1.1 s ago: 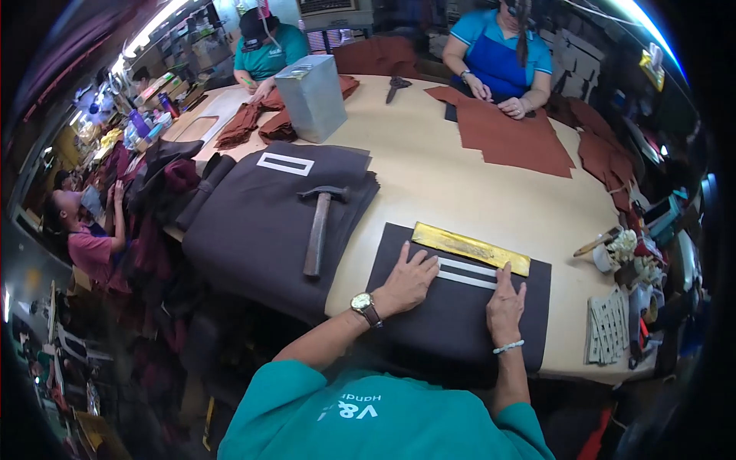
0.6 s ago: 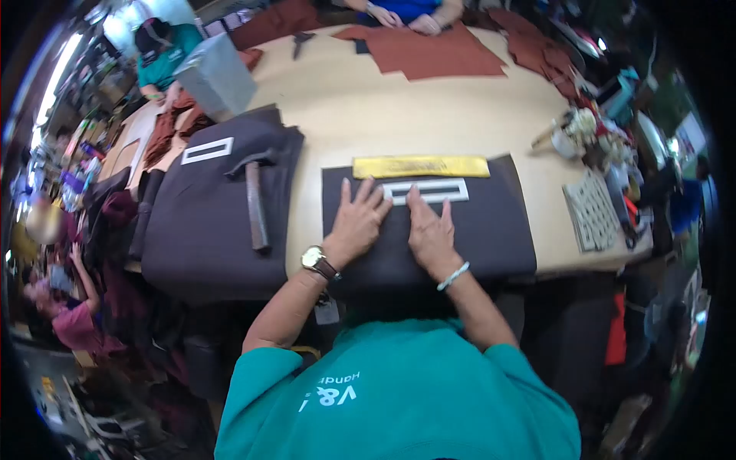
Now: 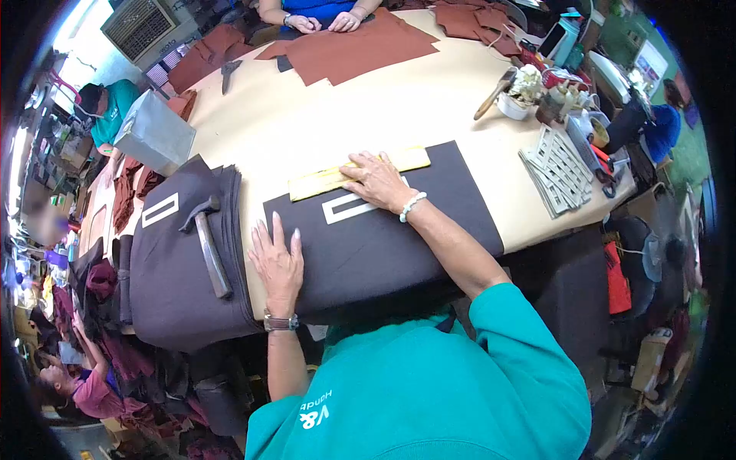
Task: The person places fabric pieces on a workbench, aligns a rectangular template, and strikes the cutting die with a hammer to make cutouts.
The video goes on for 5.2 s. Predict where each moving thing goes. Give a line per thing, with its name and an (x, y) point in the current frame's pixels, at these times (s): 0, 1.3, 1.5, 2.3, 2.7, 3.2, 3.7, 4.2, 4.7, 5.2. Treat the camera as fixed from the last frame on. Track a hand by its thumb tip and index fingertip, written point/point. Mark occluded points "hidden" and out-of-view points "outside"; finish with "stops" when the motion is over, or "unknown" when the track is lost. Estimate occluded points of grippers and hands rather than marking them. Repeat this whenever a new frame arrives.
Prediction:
yellow ruler: (359, 172) (478, 137) stops
claw hammer: (208, 244) hidden hidden hidden hidden (259, 210) (190, 250) (206, 246) stops
dark fabric panel: (379, 239) (146, 293) (165, 278) (185, 266) (186, 258) stops
white rectangular slotted template: (363, 200) (95, 256) (115, 214) (159, 207) stops
dark fabric panel: (558, 297) (558, 297) (558, 297) (558, 297) (558, 297) (558, 297) (558, 297) (558, 297) (558, 297) (619, 253)
left hand: (296, 237)/(275, 218) (76, 303)/(65, 292) (98, 248)/(87, 245) (166, 200)/(155, 199) (173, 193)/(160, 191) (174, 194)/(163, 196) (176, 196)/(163, 195) (169, 199)/(166, 193) (214, 182)/(195, 157) (410, 249)/(390, 216)
right hand: (353, 181)/(351, 164) (159, 198)/(137, 176) (186, 202)/(172, 170) (208, 200)/(207, 175) (205, 217)/(195, 177) (257, 172)/(255, 152) (185, 209)/(183, 198) (316, 213)/(320, 182) (574, 251)/(580, 250) (586, 240)/(585, 242)

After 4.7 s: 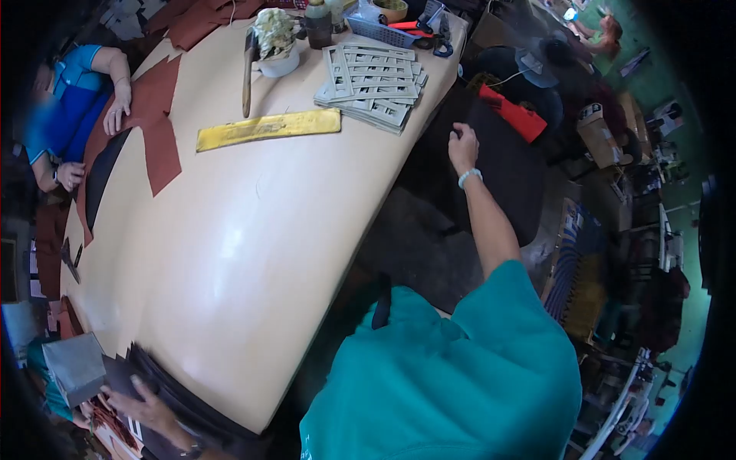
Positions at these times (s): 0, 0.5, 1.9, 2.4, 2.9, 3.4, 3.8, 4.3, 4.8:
dark fabric panel: (497, 172) (503, 155) (229, 334) (255, 327) (246, 322) (259, 317) (259, 318) (366, 298) (249, 323)
left hand: (133, 381)/(107, 382) (288, 300)/(248, 288) (237, 389)/(232, 372) (236, 358)/(201, 355) (207, 336)/(190, 327) (218, 350)/(195, 349) (212, 367)/(198, 368) (319, 389)/(311, 382) (174, 361)/(140, 355)
right hand: (450, 131)/(455, 125) (454, 109)/(456, 110) (252, 286)/(232, 258) (307, 286)/(289, 253) (280, 268)/(262, 235) (305, 209)/(310, 183) (315, 214)/(324, 199) (440, 196)/(439, 178) (255, 129)/(248, 99)

